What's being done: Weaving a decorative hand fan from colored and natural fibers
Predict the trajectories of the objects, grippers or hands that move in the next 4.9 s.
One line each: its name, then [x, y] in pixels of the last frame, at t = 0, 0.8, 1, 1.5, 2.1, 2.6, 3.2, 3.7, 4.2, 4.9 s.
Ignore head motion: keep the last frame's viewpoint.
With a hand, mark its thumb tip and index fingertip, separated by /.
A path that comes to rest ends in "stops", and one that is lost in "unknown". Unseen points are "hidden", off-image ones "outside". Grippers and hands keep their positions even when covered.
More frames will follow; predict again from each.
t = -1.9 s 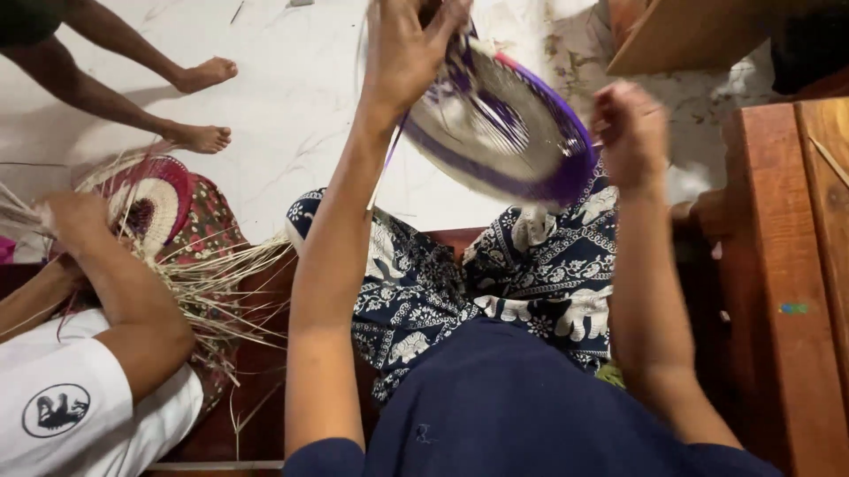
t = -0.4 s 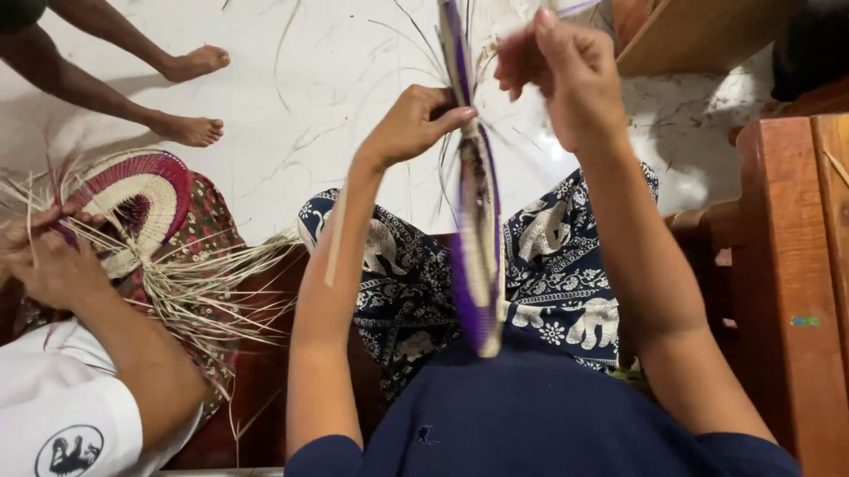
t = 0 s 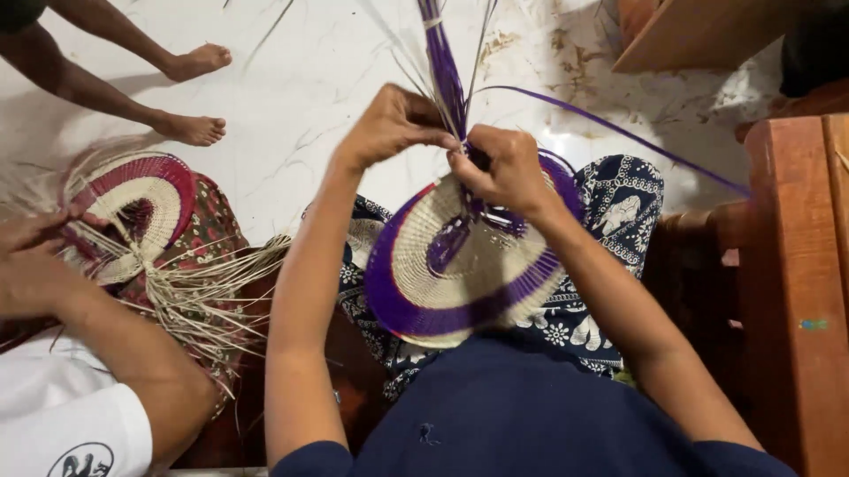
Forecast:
purple and natural woven fan: [472, 236] [486, 228] [488, 224] [496, 222] [511, 203] [508, 209] [488, 214] [486, 223] [453, 244] [452, 237]
left hand: [461, 146]/[446, 146] [490, 135]/[481, 141] [492, 136]/[482, 147] [495, 138]/[486, 153] [518, 122]/[486, 140] [503, 133]/[495, 150] [473, 146]/[433, 159] [472, 155]/[472, 148] [449, 156]/[439, 142] [438, 131]/[413, 159]
right hand: [451, 153]/[475, 165] [456, 192]/[457, 177] [501, 154]/[504, 154] [522, 70]/[526, 46] [540, 122]/[543, 136] [519, 97]/[525, 91] [520, 91]/[516, 101] [479, 106]/[472, 111] [431, 171]/[455, 183] [454, 121]/[452, 120]

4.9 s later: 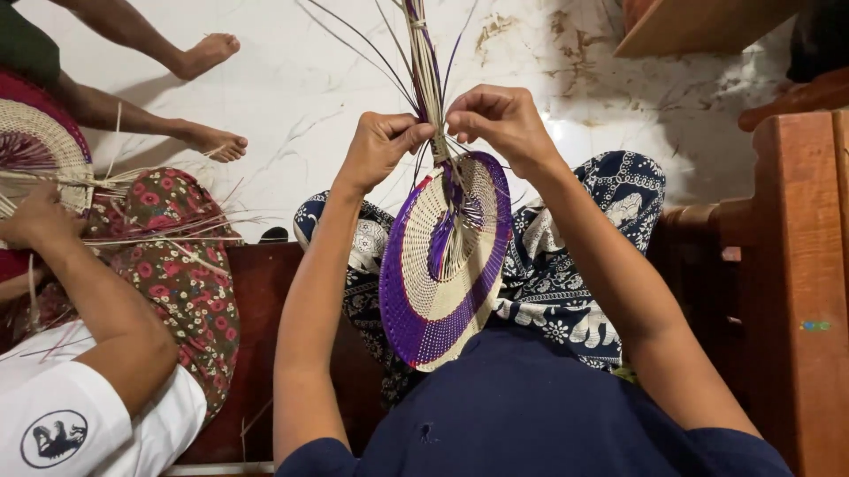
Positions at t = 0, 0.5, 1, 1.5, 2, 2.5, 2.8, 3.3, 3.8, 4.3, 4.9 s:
purple and natural woven fan: [450, 238] [452, 242] [451, 235] [445, 238] [442, 230] [442, 234] [455, 197] [496, 192] [481, 197] [476, 199] [453, 214]
left hand: [434, 129]/[409, 158] [445, 134]/[427, 157] [444, 130]/[419, 158] [440, 141]/[412, 153] [437, 133]/[398, 156] [441, 137]/[390, 156] [445, 96]/[421, 126] [488, 90]/[491, 90] [452, 116]/[416, 144] [427, 107]/[403, 145] [428, 137]/[393, 156]
right hand: [451, 119]/[449, 118] [456, 128]/[462, 131] [479, 111]/[456, 125] [461, 135]/[456, 147] [463, 93]/[456, 94] [456, 144]/[460, 151] [553, 25]/[482, 60] [462, 162]/[463, 170] [464, 75]/[469, 100] [443, 150]/[440, 148] [421, 163]/[420, 136]

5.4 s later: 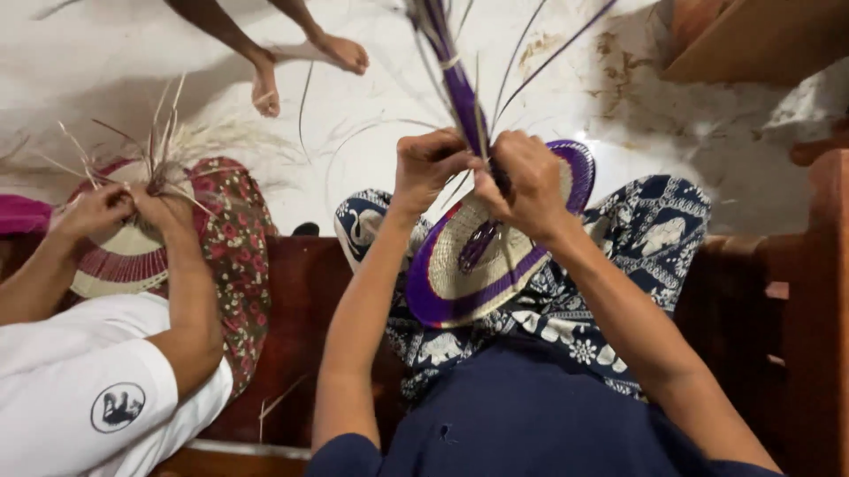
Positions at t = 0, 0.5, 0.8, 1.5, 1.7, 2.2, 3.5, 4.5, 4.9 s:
purple and natural woven fan: [494, 233] [504, 253] [500, 244] [498, 241] [495, 246] [529, 215] [514, 234] [503, 228] [505, 246]
left hand: [494, 161]/[478, 158] [493, 173]/[483, 180] [489, 154]/[483, 169] [496, 151]/[466, 177] [492, 143]/[452, 172] [548, 115]/[519, 141] [458, 149]/[429, 183] [485, 159]/[463, 168] [487, 167]/[474, 167]
right hand: [476, 176]/[497, 175] [509, 166]/[522, 148] [465, 176]/[480, 175] [513, 110]/[515, 118] [494, 225]/[485, 217] [734, 29]/[659, 76] [474, 176]/[482, 168] [471, 168]/[483, 170] [478, 182]/[500, 182]

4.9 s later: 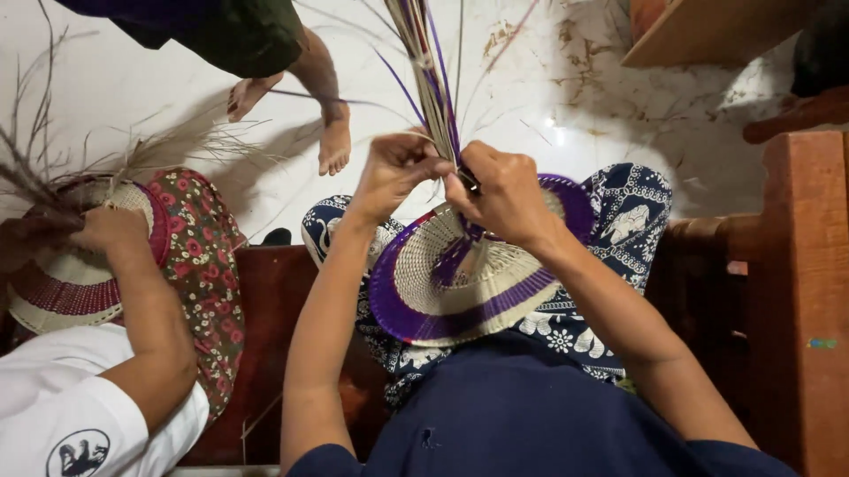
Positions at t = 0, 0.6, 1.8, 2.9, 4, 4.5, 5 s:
purple and natural woven fan: [478, 245] [476, 238] [478, 235] [478, 238] [507, 231] [492, 229] [458, 243]
left hand: [454, 168]/[441, 168] [451, 151]/[458, 157] [458, 153]/[440, 159] [470, 158]/[435, 166] [463, 149]/[464, 158] [452, 137]/[406, 159] [432, 155]/[411, 179]
right hand: [447, 182]/[469, 180] [468, 78]/[475, 92] [468, 132]/[447, 134] [485, 128]/[497, 154] [464, 84]/[466, 56] [464, 143]/[472, 142] [427, 186]/[432, 155]

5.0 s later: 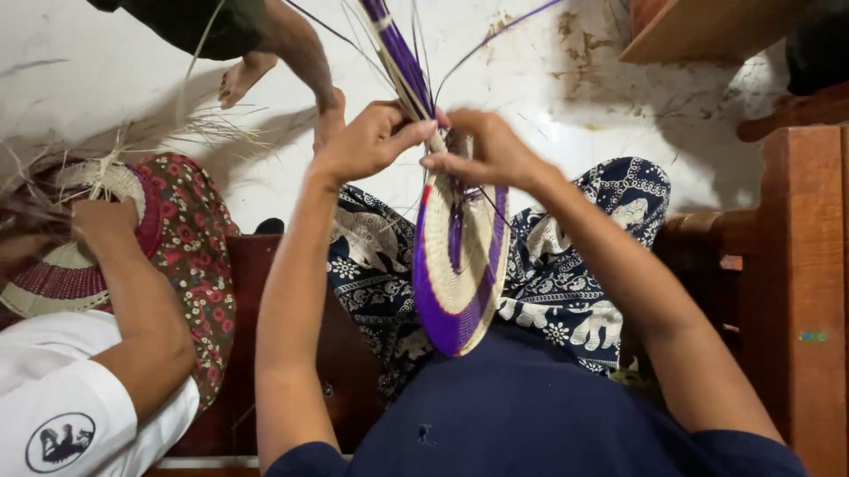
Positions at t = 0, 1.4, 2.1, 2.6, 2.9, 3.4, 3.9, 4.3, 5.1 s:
purple and natural woven fan: [460, 232] [496, 233] [501, 225] [535, 220] [523, 228] [470, 217] [461, 221] [477, 223] [489, 235]
left hand: [437, 141]/[414, 165] [486, 152]/[476, 163] [504, 145]/[490, 134] [509, 119]/[475, 155] [490, 133]/[453, 159] [452, 128]/[422, 164] [454, 149]/[443, 158] [434, 156]/[437, 142] [459, 130]/[432, 163]
right hand: [429, 174]/[435, 143] [478, 80]/[493, 101] [517, 112]/[511, 133] [507, 182]/[487, 189] [497, 152]/[513, 155] [466, 159]/[486, 171] [450, 123]/[441, 136] [439, 185]/[470, 188] [452, 208]/[447, 206]

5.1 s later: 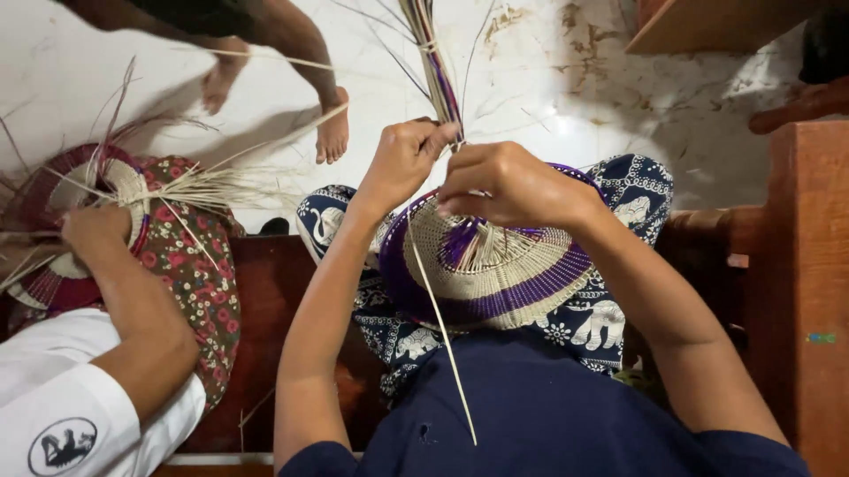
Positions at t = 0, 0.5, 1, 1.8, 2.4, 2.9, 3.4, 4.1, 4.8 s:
purple and natural woven fan: [487, 236] [495, 233] [497, 231] [530, 237] [511, 242] [463, 225] [450, 215] [477, 227] [527, 209]
left hand: [455, 130]/[429, 163] [478, 151]/[439, 174] [488, 138]/[450, 157] [506, 134]/[509, 147] [489, 152]/[484, 149] [441, 112]/[433, 125] [438, 133]/[428, 155] [461, 138]/[430, 155] [521, 115]/[507, 128]
right hand: [448, 210]/[442, 208] [525, 66]/[508, 86] [488, 169]/[501, 156] [512, 83]/[520, 83] [499, 107]/[473, 117] [417, 216]/[418, 200] [464, 67]/[422, 68] [463, 161]/[480, 163] [514, 82]/[522, 76]

